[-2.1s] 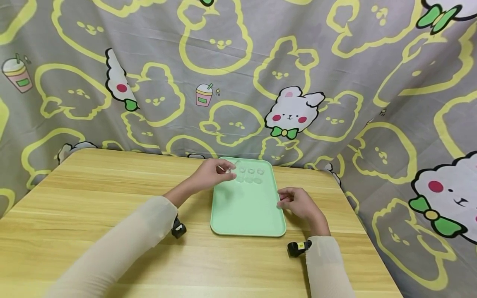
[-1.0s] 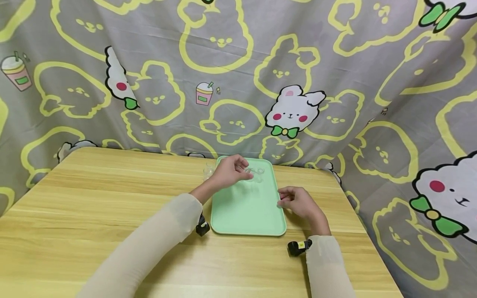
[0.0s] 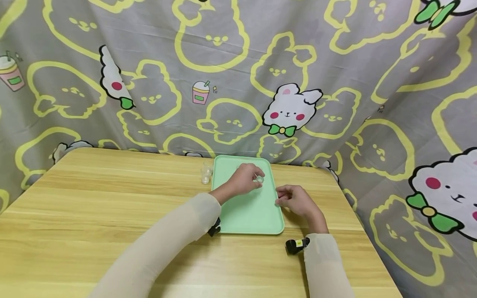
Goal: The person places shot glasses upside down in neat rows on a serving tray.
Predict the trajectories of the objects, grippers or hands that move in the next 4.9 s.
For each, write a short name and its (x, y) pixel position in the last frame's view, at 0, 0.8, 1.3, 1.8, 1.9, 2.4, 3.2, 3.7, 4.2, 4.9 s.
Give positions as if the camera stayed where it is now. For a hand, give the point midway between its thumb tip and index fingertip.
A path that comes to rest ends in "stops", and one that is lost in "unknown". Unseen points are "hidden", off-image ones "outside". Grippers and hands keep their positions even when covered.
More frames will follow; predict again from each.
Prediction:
left hand: (264, 182) (261, 181) (261, 178) (260, 177) (260, 177) (254, 168) (217, 154) (200, 158) (201, 167) (205, 169)

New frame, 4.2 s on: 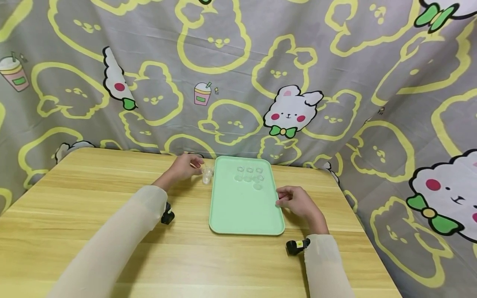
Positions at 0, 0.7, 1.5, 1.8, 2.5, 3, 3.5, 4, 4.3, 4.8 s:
clear shot glass: (209, 171) (208, 170) (208, 167) (208, 167) (204, 155) (204, 146) (216, 144) (232, 147) (241, 150) (247, 155)
left hand: (202, 168) (206, 170) (210, 171) (208, 170) (203, 157) (205, 147) (220, 145) (236, 149) (242, 153) (248, 157)

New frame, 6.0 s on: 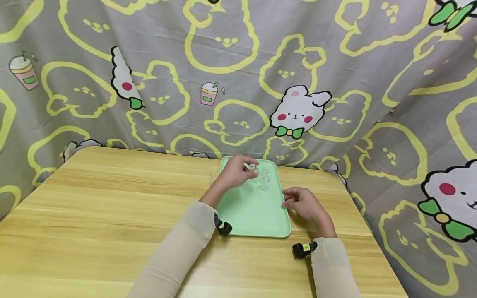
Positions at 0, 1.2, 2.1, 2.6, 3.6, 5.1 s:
clear shot glass: (253, 170) (256, 182) stops
left hand: (260, 170) (261, 182) (260, 182) (259, 180) (251, 166) (218, 175)

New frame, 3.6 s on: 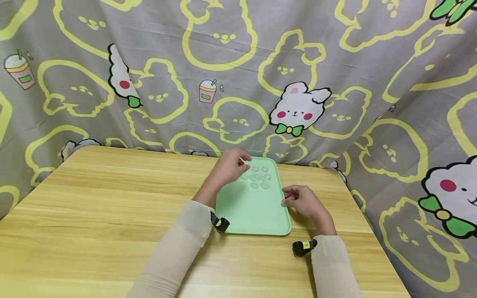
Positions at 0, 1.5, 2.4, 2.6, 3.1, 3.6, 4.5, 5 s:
clear shot glass: (213, 178) (213, 178) (213, 177) (213, 176) (213, 171) (215, 163) (232, 160) (239, 161)
left hand: (251, 164) (217, 174) (217, 181) (216, 181) (214, 175) (216, 165) (231, 164) (236, 165)

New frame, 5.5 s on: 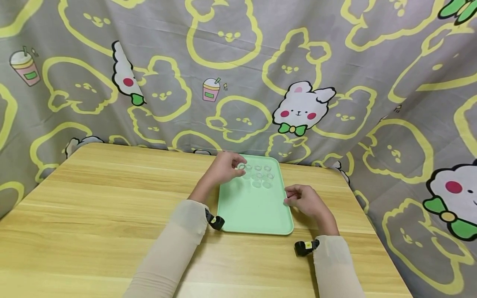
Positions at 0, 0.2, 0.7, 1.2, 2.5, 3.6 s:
clear shot glass: (242, 167) (244, 170) (247, 176) (247, 180) stops
left hand: (246, 169) (249, 171) (252, 176) (253, 178) (248, 176) (245, 171)

